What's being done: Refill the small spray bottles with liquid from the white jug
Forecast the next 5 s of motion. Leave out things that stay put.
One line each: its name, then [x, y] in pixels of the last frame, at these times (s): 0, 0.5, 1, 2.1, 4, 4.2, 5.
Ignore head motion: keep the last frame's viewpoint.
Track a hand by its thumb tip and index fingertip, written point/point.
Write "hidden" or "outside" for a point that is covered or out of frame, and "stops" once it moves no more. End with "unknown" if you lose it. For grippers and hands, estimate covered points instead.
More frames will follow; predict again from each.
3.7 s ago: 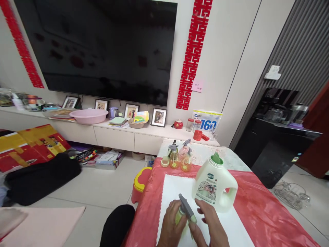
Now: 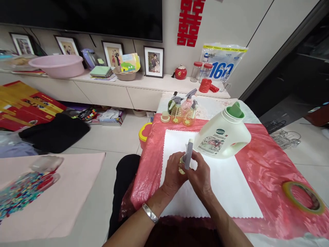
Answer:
small yellow-green spray bottle: [182, 167] [182, 167] [184, 166] [181, 160] stops
grey and green trigger spray head: [188, 154] [182, 153] [249, 140] [194, 159] [194, 159] [194, 159] hidden
white jug with green spout: [222, 135] [222, 135] [222, 135] [222, 135] [244, 174] [240, 173] [233, 169]
left hand: [188, 164]/[188, 156] [190, 165]/[187, 158] [189, 168]/[185, 156] [187, 165]/[177, 149] stops
right hand: [183, 163]/[186, 151] [182, 163]/[185, 156] [249, 154]/[248, 146] [241, 158]/[239, 161] [271, 176]/[261, 164] [269, 172]/[259, 160] [257, 163]/[250, 156]

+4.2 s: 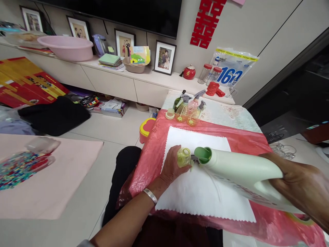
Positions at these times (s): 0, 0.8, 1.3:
white jug with green spout: [244, 176] [235, 171] [235, 170]
right hand: [271, 179]/[263, 166] [261, 169]/[254, 162] [259, 168]/[253, 162]

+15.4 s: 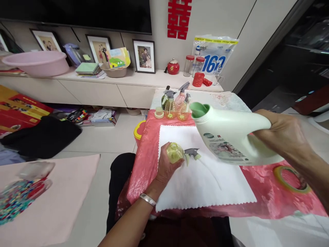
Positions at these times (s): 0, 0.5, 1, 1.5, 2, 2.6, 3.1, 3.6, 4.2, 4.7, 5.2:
small yellow-green spray bottle: [174, 153] [175, 153] [175, 154] [174, 154] [177, 156] [179, 157] [179, 157] [179, 157] [179, 158] [177, 158] [178, 161]
grey and green trigger spray head: [192, 154] [192, 154] [192, 154] [192, 153] [212, 150] [257, 135] [199, 138] [189, 145] [187, 148] [184, 150] [179, 149]
white jug with green spout: [232, 137] [223, 119] [217, 125] stops
left hand: [183, 160]/[169, 143] [183, 159]/[170, 143] [182, 159]/[169, 143] [183, 159]/[169, 144] [184, 162]/[172, 146] [187, 165]/[176, 146] [188, 166]/[176, 146] [186, 165]/[178, 146] [187, 166]/[178, 146] [188, 165]/[178, 146] [185, 165]/[178, 152]
right hand: [254, 129]/[250, 126] [234, 126]/[234, 125] [226, 135]/[228, 129] [197, 159]/[198, 155] [214, 156]/[212, 152] [236, 136]/[235, 127] [195, 143]/[193, 135] [187, 150]/[182, 141] [186, 151]/[180, 144] [184, 152]/[180, 146] [181, 154]/[181, 148]

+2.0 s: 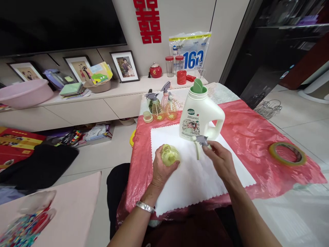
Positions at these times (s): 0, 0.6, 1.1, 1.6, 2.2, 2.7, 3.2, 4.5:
grey and green trigger spray head: [201, 141] [226, 116] [179, 132] [175, 142] [174, 145] [171, 148] stops
left hand: [177, 160]/[164, 146] [182, 162]/[167, 146] [183, 163]/[168, 146] [181, 163]/[169, 145] [182, 163]/[169, 145] [183, 162]/[170, 145] [178, 163]/[170, 151] [179, 152]/[168, 150]
right hand: [203, 147]/[203, 144] [210, 122]/[209, 114] [176, 138]/[174, 131] [173, 147]/[169, 139] [173, 149]/[168, 143] [172, 150]/[167, 145] [170, 153]/[170, 146] [168, 154]/[172, 149]

